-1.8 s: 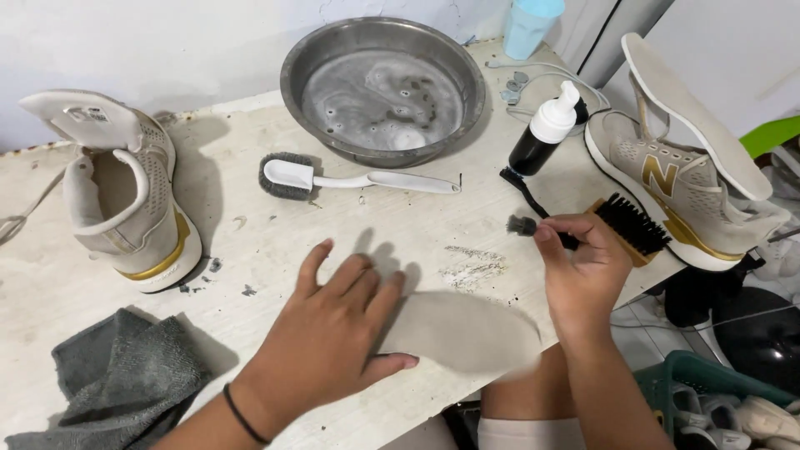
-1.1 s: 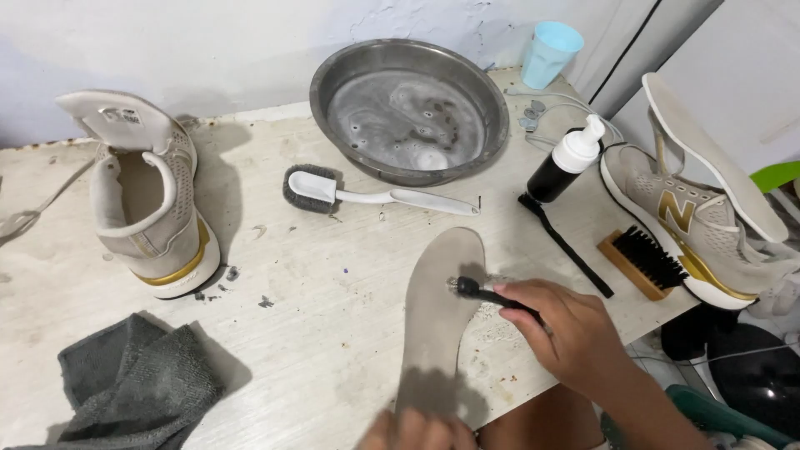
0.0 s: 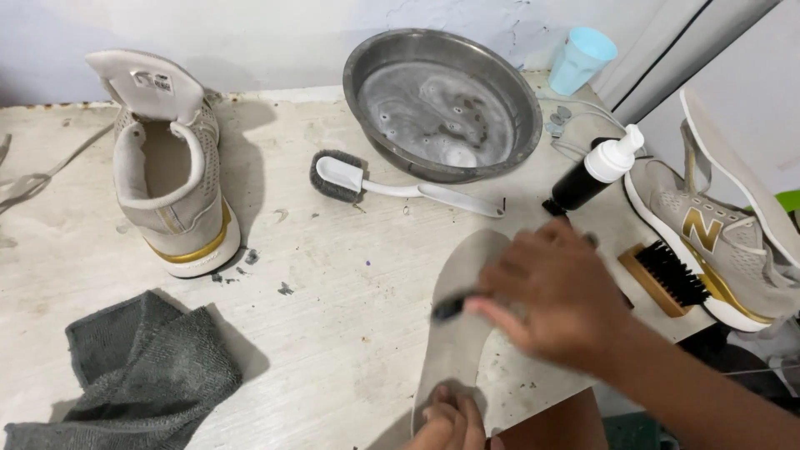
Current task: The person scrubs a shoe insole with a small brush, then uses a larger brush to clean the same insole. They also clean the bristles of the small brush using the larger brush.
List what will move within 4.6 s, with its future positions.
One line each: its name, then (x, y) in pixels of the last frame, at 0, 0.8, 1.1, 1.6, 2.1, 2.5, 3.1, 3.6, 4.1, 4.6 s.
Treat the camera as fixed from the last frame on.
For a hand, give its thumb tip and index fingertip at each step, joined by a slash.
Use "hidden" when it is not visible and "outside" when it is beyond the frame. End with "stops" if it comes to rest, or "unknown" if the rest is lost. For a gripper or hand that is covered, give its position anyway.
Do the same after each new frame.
beige shoe insole: (458, 335) (460, 352) (468, 351) (479, 326) (463, 353) (470, 331) (463, 344) (475, 339) stops
small black long-handled brush: (498, 292) (474, 305) (480, 297) (538, 224) (483, 299) (519, 273) (517, 318) (540, 287) (564, 280) (553, 324)
left hand: (477, 425)/(490, 422) (496, 444)/(467, 404) (498, 440)/(479, 401) (504, 447)/(477, 397) (496, 445)/(464, 383) (495, 445)/(466, 386) (494, 445)/(479, 413) (491, 438)/(497, 424) (476, 440)/(508, 440) (478, 435)/(503, 428)
right hand: (470, 297)/(482, 281) (459, 321)/(477, 313) (466, 316)/(490, 307) (499, 249)/(518, 247) (465, 312)/(479, 302) (491, 280)/(502, 279) (485, 316)/(505, 307) (506, 304)/(526, 295) (526, 296)/(540, 290) (532, 315)/(533, 305)

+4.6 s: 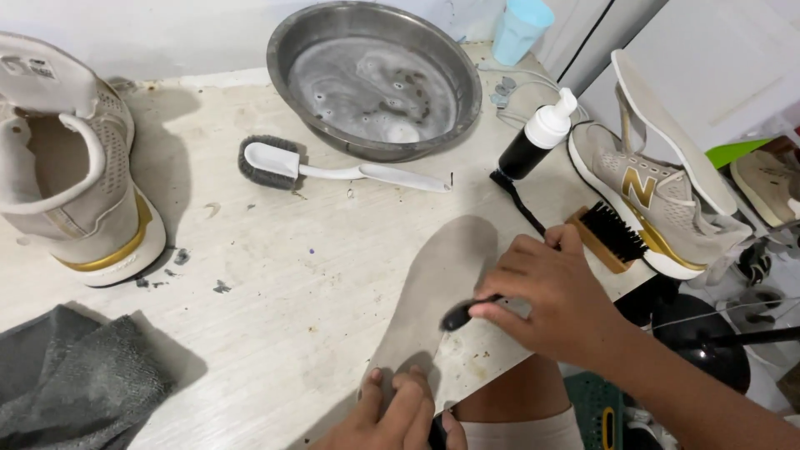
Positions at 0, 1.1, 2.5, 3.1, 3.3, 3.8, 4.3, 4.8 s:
small black long-handled brush: (502, 295) (507, 223) (477, 246) (518, 215) (544, 205) (549, 214) (557, 225) (551, 221)
left hand: (433, 412)/(453, 403) (425, 405)/(452, 406) (420, 406)/(448, 409) (422, 396)/(443, 411) stops
right hand: (481, 288)/(483, 278) (479, 236)/(493, 229) (454, 236)/(473, 236) (489, 219)/(509, 217) (506, 211)/(521, 210) (514, 224)/(529, 223) (530, 240)/(540, 237) (521, 238)/(530, 234)

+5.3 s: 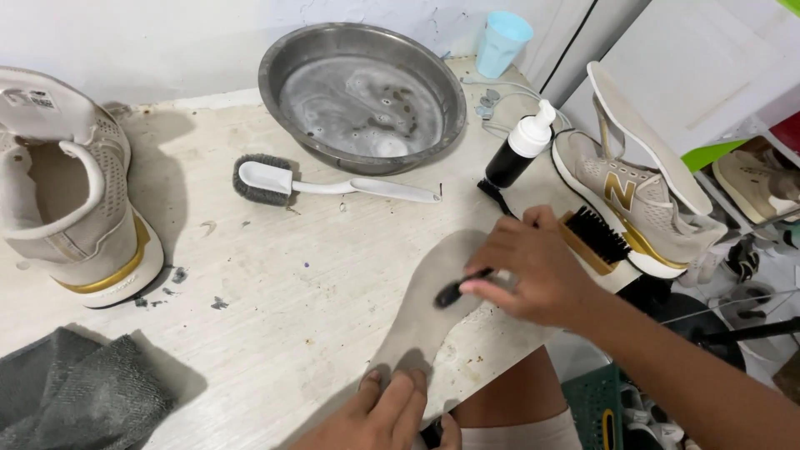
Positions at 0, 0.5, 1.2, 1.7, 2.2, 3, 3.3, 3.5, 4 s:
beige shoe insole: (425, 319) (427, 314) (418, 331) (426, 313) (427, 323) (435, 306) (428, 317) (451, 321) (448, 327)
small black long-handled brush: (485, 273) (497, 221) (436, 285) (470, 231) (447, 277) (557, 228) (548, 243) (554, 244) (521, 327)
left hand: (422, 405)/(444, 412) (414, 398)/(444, 410) (413, 396)/(445, 410) (429, 422)/(442, 416) (422, 408)/(445, 411) (424, 412)/(433, 388) (434, 415)/(388, 324) (435, 429)/(417, 372) (362, 353)/(386, 320)
right hand: (470, 275)/(476, 269) (468, 238)/(482, 232) (420, 288)/(436, 280) (448, 251)/(464, 243) (432, 280)/(445, 272) (528, 220)/(539, 213) (518, 238)/(533, 227) (524, 240)/(537, 231) (497, 334)/(499, 327)

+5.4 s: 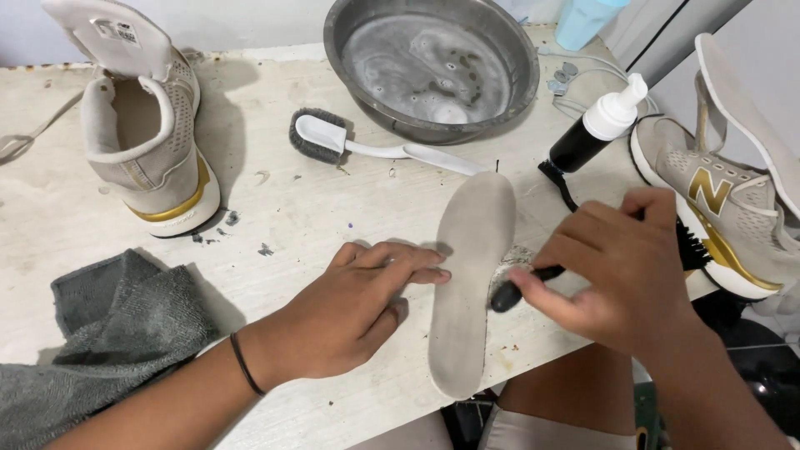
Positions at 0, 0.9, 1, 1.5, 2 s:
beige shoe insole: (468, 283) (463, 299) (462, 295) (463, 298) (466, 291)
small black long-handled brush: (552, 271) (533, 282) (551, 284) (644, 304) (467, 334)
right hand: (502, 270)/(539, 280) (493, 280)/(509, 282) (539, 294)/(535, 266) (673, 344)/(647, 317) (454, 447)/(478, 439)

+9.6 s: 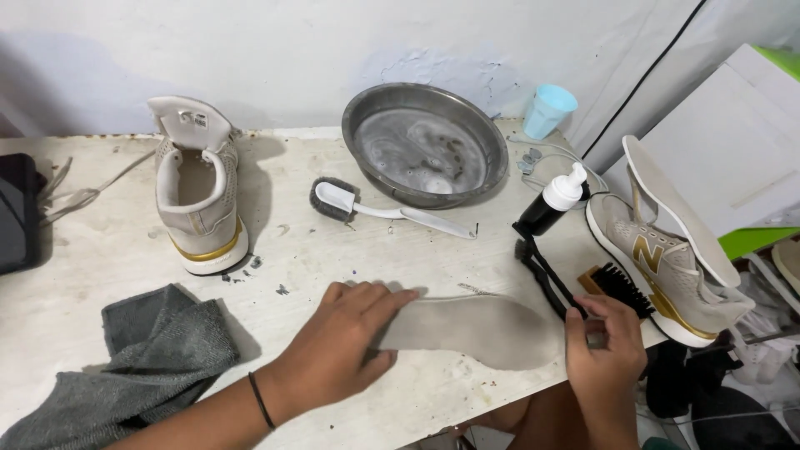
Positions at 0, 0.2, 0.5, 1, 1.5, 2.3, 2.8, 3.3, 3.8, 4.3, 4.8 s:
beige shoe insole: (460, 328) (440, 293) (421, 280) (417, 279) (419, 279) (414, 277) (420, 296) (413, 296) (409, 304) (403, 299) (403, 298)
left hand: (391, 355)/(422, 290) (367, 316)/(397, 262) (351, 305)/(377, 254) (352, 302)/(368, 255) (356, 303)/(371, 248) (340, 286)/(358, 242) (348, 308)/(370, 256) (341, 275)/(359, 242) (332, 241)/(354, 242) (324, 232)/(345, 234) (334, 245)/(328, 237)

